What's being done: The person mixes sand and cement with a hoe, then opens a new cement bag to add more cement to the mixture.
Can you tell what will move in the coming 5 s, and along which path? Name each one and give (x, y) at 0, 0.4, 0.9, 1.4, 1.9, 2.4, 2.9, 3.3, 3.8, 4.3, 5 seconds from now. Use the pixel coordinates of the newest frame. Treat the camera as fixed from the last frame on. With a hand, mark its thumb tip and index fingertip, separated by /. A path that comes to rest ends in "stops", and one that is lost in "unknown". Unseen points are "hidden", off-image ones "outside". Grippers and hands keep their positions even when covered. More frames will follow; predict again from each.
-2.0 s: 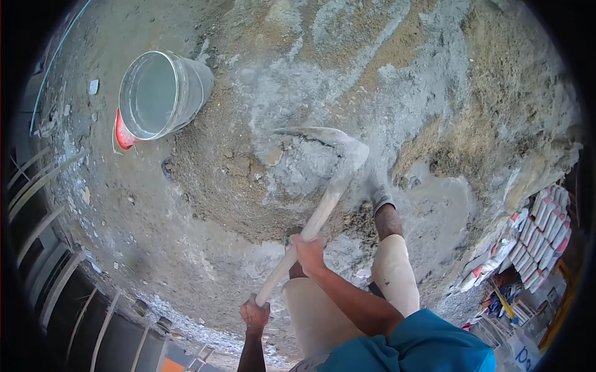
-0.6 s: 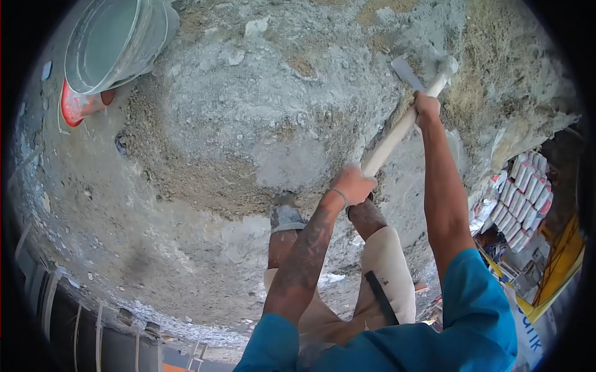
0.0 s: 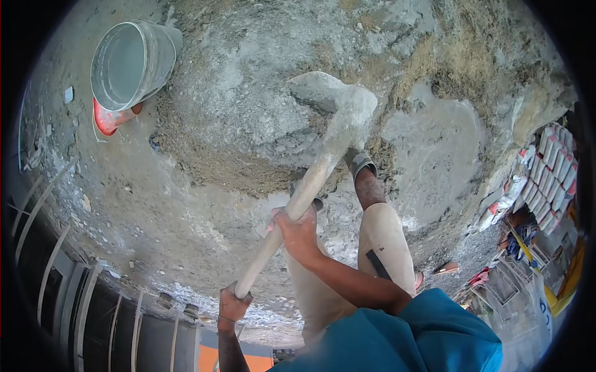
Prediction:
wooden-handled hoe: (312, 181) (374, 138) (296, 200) outside outside (363, 82) outside outside outside (327, 59) hidden
left hand: (248, 292)/(245, 286) (350, 204)/(348, 207) (248, 311)/(247, 308) (419, 52)/(404, 40) (420, 47)/(409, 39) (313, 188)/(300, 181) outside (324, 77)/(310, 80) (336, 103)/(318, 91) (298, 178)/(283, 172) outside
right hand: (278, 211)/(285, 206) (374, 115)/(376, 122) (264, 228)/(272, 224) outside outside (343, 93)/(344, 97) outside (306, 1)/(322, 5) outside (310, 69)/(311, 79) unknown

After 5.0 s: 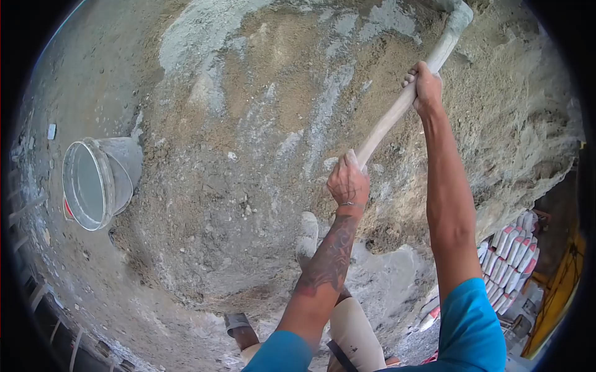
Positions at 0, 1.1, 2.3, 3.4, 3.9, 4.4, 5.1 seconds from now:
wooden-handled hoe: (413, 90) (261, 256) (241, 301) (203, 364) (201, 342) (200, 330) (184, 362)
left hand: (361, 169)/(349, 154) (224, 334)/(215, 327) outside outside outside outside/(206, 367) outside/(186, 363)
right hand: (415, 64)/(414, 70) (253, 246)/(252, 251) (223, 331)/(238, 321) (196, 353)/(199, 353) (195, 324)/(199, 325) (190, 329)/(202, 325) outside

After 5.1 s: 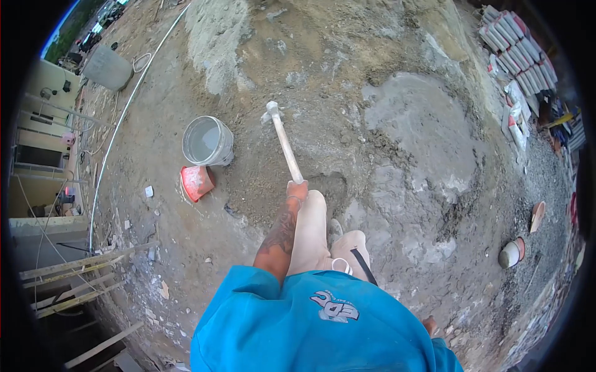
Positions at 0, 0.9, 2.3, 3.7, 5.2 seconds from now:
wooden-handled hoe: (285, 144) (290, 162) (310, 182) (281, 194) (263, 191)
left hand: (305, 182)/(300, 186) (263, 234)/(262, 227) (310, 242)/(308, 247) (280, 256)/(279, 258) (256, 252)/(254, 254)
right hand: (419, 322)/(429, 317) (273, 162)/(276, 166) (303, 181)/(312, 179) (275, 195)/(285, 192) (257, 191)/(267, 190)

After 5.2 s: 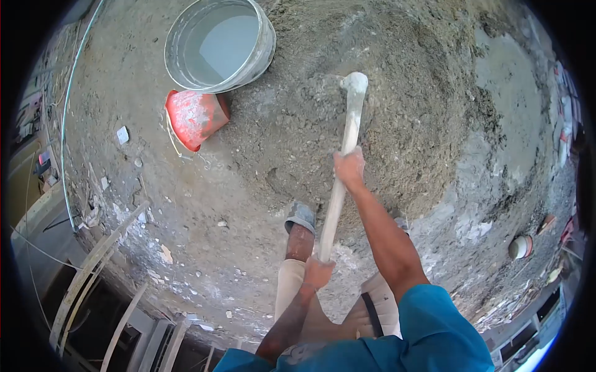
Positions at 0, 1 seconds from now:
wooden-handled hoe: (346, 153) (428, 129)
left hand: (333, 261)/(329, 262) (416, 202)/(411, 206)
right hand: (335, 153)/(352, 151) (427, 93)/(440, 96)

